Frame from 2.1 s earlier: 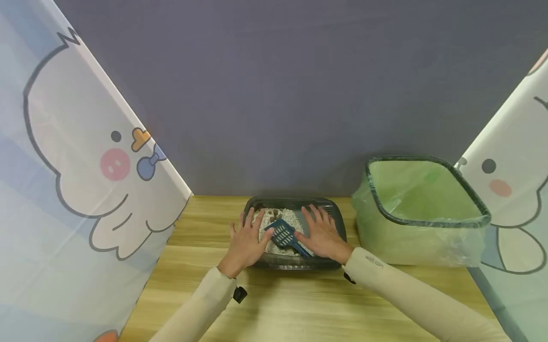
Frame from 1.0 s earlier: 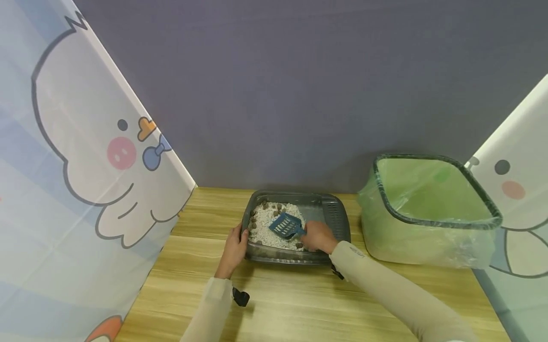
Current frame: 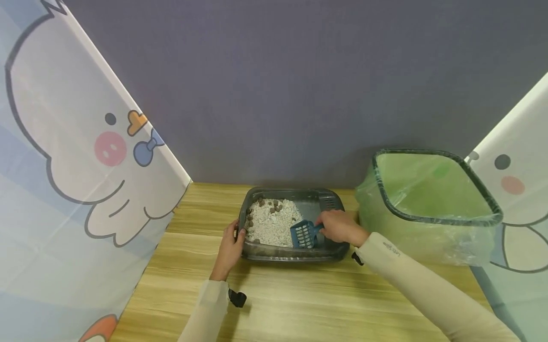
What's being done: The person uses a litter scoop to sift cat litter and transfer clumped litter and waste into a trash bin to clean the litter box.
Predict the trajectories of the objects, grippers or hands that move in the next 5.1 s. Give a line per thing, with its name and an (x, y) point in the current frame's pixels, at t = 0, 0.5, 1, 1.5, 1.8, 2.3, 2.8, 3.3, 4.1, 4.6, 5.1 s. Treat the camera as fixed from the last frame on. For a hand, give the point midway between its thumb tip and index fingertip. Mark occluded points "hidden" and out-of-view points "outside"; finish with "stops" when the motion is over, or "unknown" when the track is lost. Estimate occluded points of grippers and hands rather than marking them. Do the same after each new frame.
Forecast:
blue slotted litter scoop: (307, 234) (297, 236) (290, 238) (280, 236) (280, 234) (287, 219) (289, 212) (290, 207) (286, 210) (288, 200) (290, 199)
bunch of white and brown litter clumps: hidden hidden hidden hidden hidden (272, 214) (277, 206) (280, 204) (279, 207) (282, 199) (283, 202)
right hand: (318, 232) (309, 240) (299, 245) (287, 245) (289, 242) (301, 231) (305, 226) (308, 224) (305, 223) (308, 215) (309, 215)

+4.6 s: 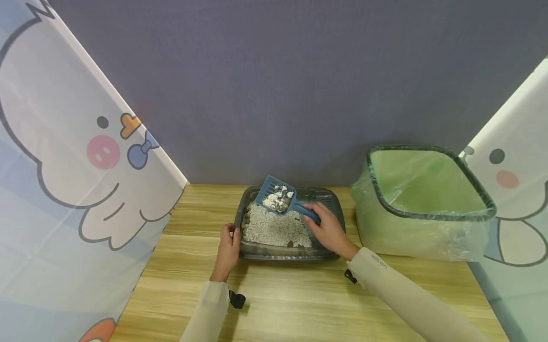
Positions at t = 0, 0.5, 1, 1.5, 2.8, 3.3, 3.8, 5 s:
blue slotted litter scoop: (283, 199) (285, 199) (283, 205) (287, 197) (358, 148) (436, 163) (437, 174) (435, 165)
bunch of white and brown litter clumps: (277, 199) (279, 202) (278, 203) (284, 198) (351, 151) (425, 165) (425, 182) hidden
right hand: (303, 214) (304, 214) (304, 216) (307, 211) (395, 163) (481, 180) (485, 188) (485, 185)

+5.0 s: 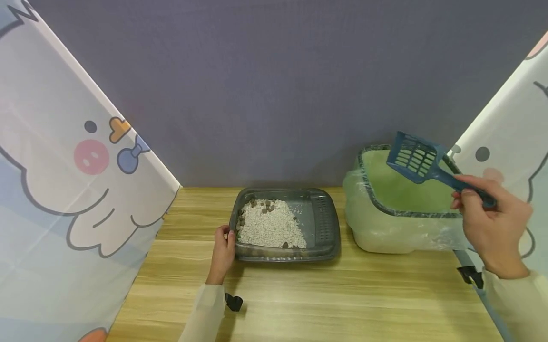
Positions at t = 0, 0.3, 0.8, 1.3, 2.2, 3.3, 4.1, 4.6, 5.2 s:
blue slotted litter scoop: (426, 163) (367, 187) (299, 225) (289, 235) (277, 239) (265, 236) (271, 224) (275, 218) (279, 206)
bunch of white and brown litter clumps: hidden hidden hidden hidden hidden hidden (254, 222) (266, 214) (272, 205)
right hand: (474, 182) (414, 200) (319, 220) (302, 234) (288, 247) (272, 242) (286, 230) (294, 227) (299, 218)

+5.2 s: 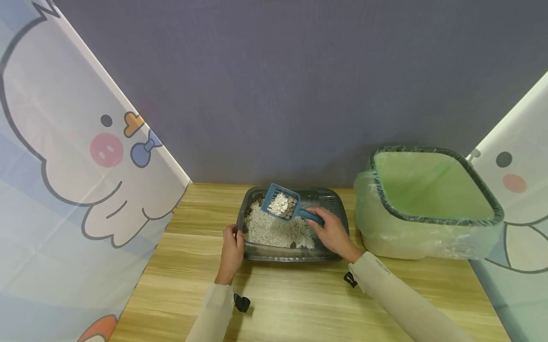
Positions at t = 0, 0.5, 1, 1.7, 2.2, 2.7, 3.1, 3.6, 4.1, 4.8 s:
blue slotted litter scoop: (287, 205) (288, 208) (291, 211) (292, 199) (293, 198) (319, 174) (395, 158) (444, 178) (461, 170) (346, 185)
bunch of white and brown litter clumps: (280, 204) (284, 207) (287, 210) (290, 198) (289, 200) (315, 175) (389, 161) (436, 181) hidden hidden
right hand: (307, 219) (309, 217) (311, 220) (312, 214) (314, 209) (350, 186) (433, 177) (487, 199) (508, 197) (378, 206)

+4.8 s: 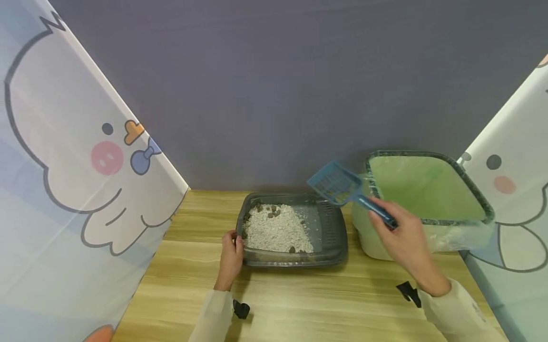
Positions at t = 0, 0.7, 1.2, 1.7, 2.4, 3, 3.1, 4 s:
blue slotted litter scoop: (344, 188) (302, 224) (297, 215) (287, 212) (278, 212) (271, 212) (270, 211) (284, 213)
bunch of white and brown litter clumps: hidden hidden hidden hidden hidden (258, 212) (258, 211) (274, 210)
right hand: (374, 208) (315, 226) (312, 215) (300, 212) (290, 213) (286, 214) (287, 214) (307, 225)

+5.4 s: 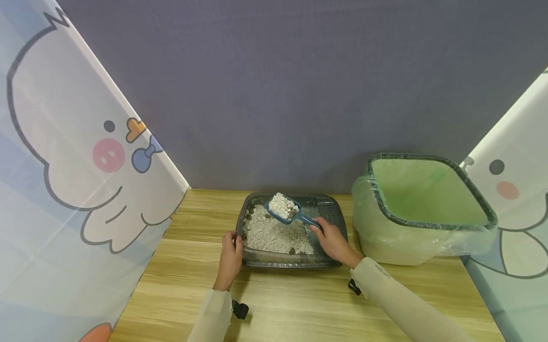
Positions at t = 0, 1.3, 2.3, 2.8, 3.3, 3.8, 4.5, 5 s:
blue slotted litter scoop: (288, 211) (292, 207) (287, 215) (293, 209) (294, 210) (291, 215) (293, 202) (314, 180)
bunch of white and brown litter clumps: (283, 206) (288, 206) (284, 211) (290, 207) (290, 209) (287, 214) (290, 200) (309, 178)
right hand: (310, 228) (315, 224) (313, 228) (317, 224) (318, 224) (316, 227) (321, 215) (353, 195)

